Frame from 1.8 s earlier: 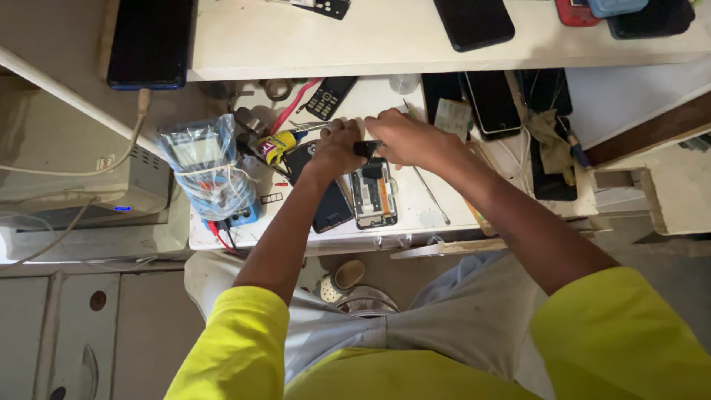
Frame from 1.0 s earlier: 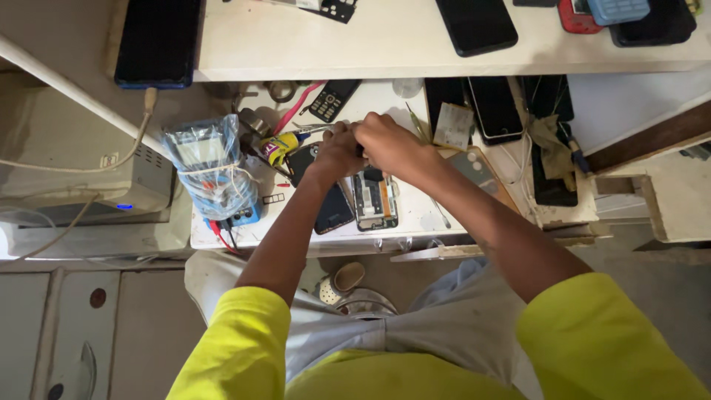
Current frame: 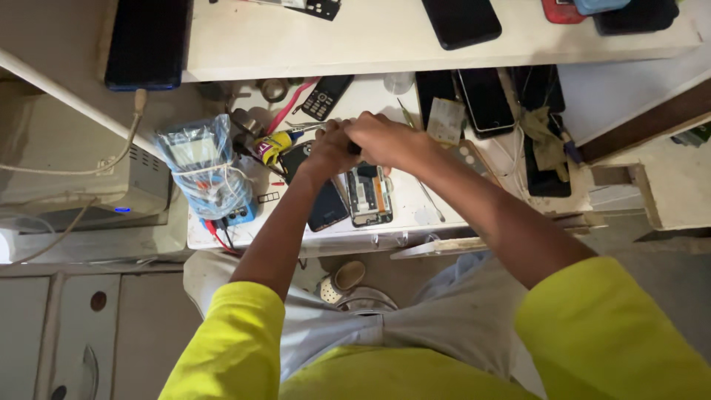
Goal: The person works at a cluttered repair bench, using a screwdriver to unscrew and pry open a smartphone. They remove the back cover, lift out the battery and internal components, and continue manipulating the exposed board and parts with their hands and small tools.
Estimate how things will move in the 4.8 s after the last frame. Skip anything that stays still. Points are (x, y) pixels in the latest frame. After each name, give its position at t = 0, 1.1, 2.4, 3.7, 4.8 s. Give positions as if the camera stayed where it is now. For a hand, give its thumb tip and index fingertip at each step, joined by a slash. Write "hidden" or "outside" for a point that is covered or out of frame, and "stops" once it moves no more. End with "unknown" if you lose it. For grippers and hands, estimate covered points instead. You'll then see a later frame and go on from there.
left hand: (367, 158)/(361, 129) (362, 158)/(353, 123) (363, 157)/(359, 126) (361, 162)/(354, 130) (342, 173)/(348, 144)
right hand: (374, 151)/(360, 139) (362, 153)/(363, 143) (372, 146)/(375, 144) (368, 132)/(372, 131) (404, 205)/(404, 186)

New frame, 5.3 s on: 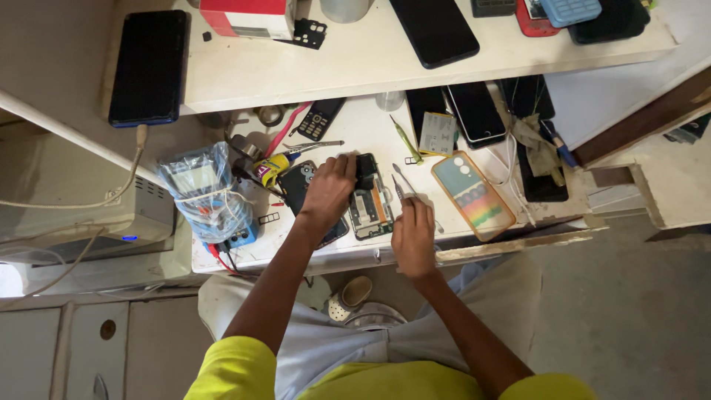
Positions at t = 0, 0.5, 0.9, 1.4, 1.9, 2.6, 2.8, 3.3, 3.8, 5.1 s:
left hand: (339, 190)/(348, 153) (373, 185)/(356, 149) (379, 200)/(358, 156) (379, 198)/(353, 151) (356, 185)/(356, 169) (353, 173)/(353, 167) (354, 171)/(352, 167) (348, 165)/(348, 160) (354, 179)/(345, 160) (372, 212)/(360, 187)

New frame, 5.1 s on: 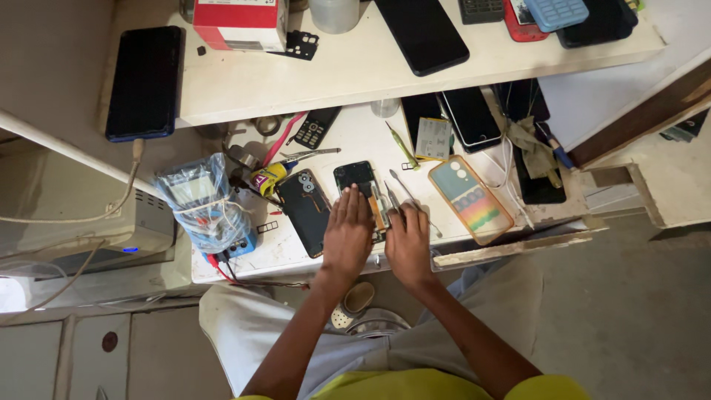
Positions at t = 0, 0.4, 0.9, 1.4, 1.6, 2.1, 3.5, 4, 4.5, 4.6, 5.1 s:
small silver screwdriver: (393, 199) (393, 200) (395, 200) (395, 197) (396, 196) (389, 180) (381, 175) (378, 176) hidden hidden hidden
left hand: (372, 218)/(359, 193) (379, 223)/(363, 202) (383, 228)/(365, 202) (385, 228)/(365, 201) (388, 228)/(367, 196) stops
right hand: (392, 228)/(391, 210) (392, 228)/(391, 212) (393, 227)/(394, 211) (396, 227)/(395, 208) (401, 220)/(399, 204) (392, 182)/(394, 177) (381, 178)/(379, 170) (372, 176)/(382, 171) (366, 175)/(372, 174) (364, 176)/(367, 173) (377, 174)/(377, 171)

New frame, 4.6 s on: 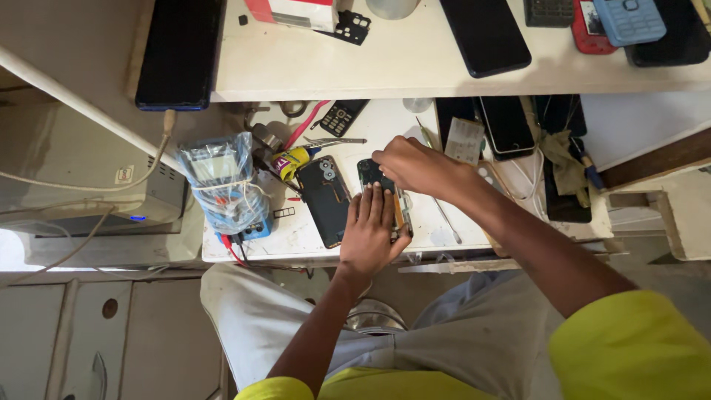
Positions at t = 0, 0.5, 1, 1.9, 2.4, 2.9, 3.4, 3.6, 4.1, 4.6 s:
right hand: (383, 169)/(387, 167) (395, 168)/(395, 165) (385, 163)/(397, 162) (385, 155)/(390, 153) (379, 150)/(387, 147) (380, 162)/(372, 151) (384, 159)/(374, 153) (374, 145)/(383, 141) (373, 157)/(382, 143) (378, 148)/(387, 139)

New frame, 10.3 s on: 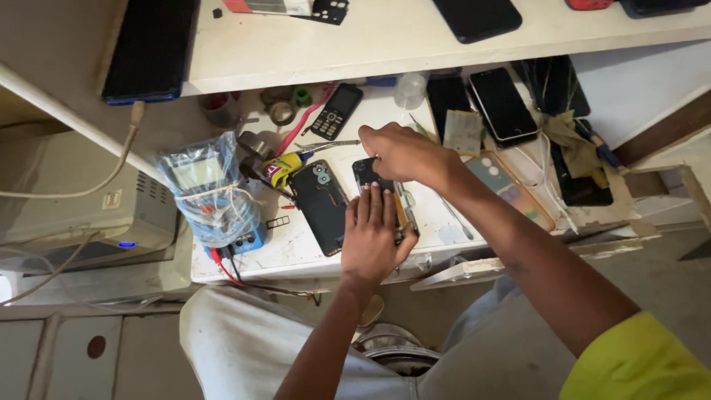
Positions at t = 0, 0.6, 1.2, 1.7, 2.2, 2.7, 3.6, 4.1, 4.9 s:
small silver screwdriver: hidden hidden (377, 156) (381, 156) hidden hidden (391, 138) (386, 141) (383, 144)
right hand: (382, 162)/(376, 150) (363, 149)/(370, 144) (384, 161)/(371, 151) (383, 160)/(373, 143) (378, 149)/(379, 143) (379, 165)/(374, 153) (388, 135)/(395, 131) (385, 137)/(391, 132) (382, 138)/(388, 135)

